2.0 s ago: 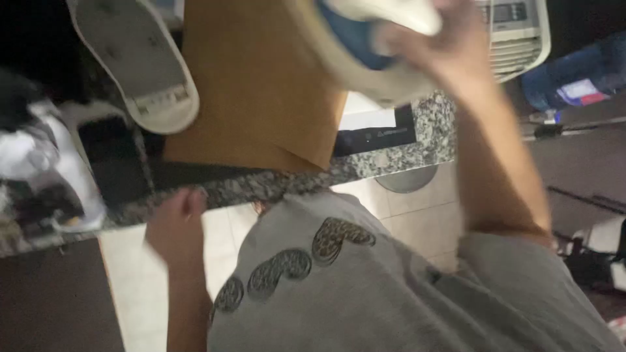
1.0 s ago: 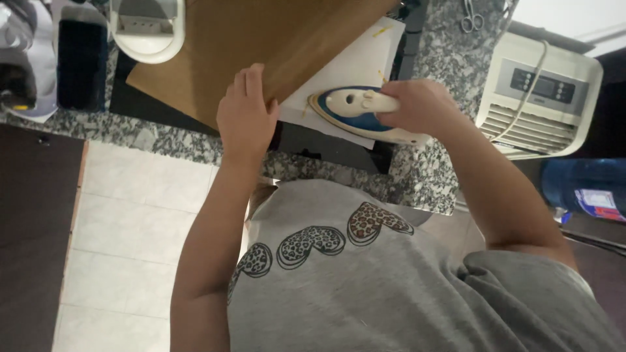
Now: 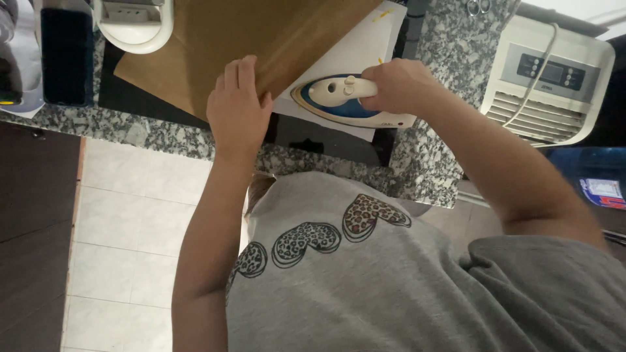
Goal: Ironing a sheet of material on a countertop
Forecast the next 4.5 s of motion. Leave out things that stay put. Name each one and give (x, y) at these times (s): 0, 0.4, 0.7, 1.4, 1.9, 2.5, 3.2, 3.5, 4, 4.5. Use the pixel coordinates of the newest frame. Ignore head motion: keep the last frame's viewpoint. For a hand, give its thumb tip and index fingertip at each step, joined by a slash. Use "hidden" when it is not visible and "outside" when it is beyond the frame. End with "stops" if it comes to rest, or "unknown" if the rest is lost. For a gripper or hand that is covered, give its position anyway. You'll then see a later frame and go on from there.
left hand: (265, 92)/(253, 62) (297, 87)/(270, 62) (261, 67)/(253, 61) (152, 98)/(189, 108) (154, 97)/(190, 109) stops

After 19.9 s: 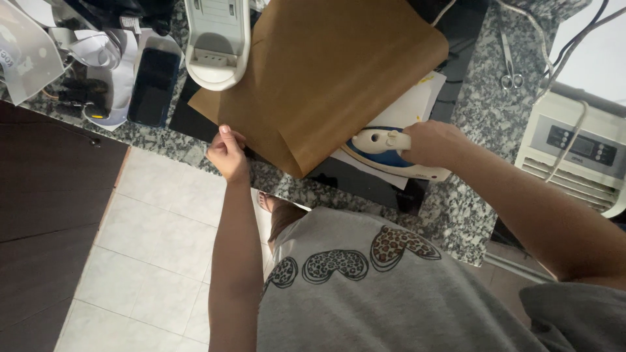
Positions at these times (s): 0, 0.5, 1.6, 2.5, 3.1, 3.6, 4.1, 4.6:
brown protective sheet: (326, 75) (326, 75) (326, 77) (322, 68) (322, 70) (322, 79) (321, 81) (300, 70)
left hand: (222, 122)/(245, 137) (223, 122)/(246, 136) (333, 145)/(327, 116) (295, 100)/(289, 77) (297, 104)/(291, 81) (310, 124)/(307, 95) (325, 150)/(336, 113) (316, 119)/(306, 98)

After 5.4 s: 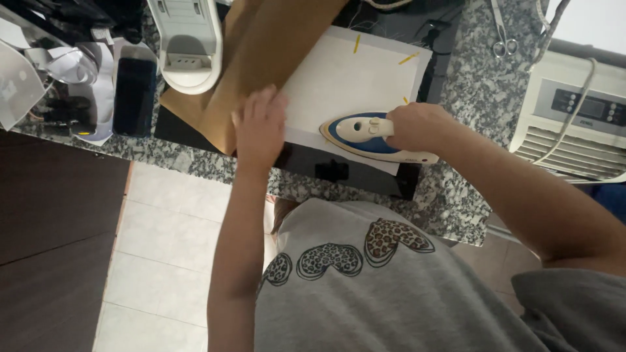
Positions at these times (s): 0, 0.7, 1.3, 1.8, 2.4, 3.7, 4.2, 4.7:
left hand: (281, 116)/(282, 96) (167, 125)/(201, 137) (172, 131)/(203, 139) (171, 131)/(202, 139) (169, 132)/(201, 139) (169, 131)/(201, 139) stops

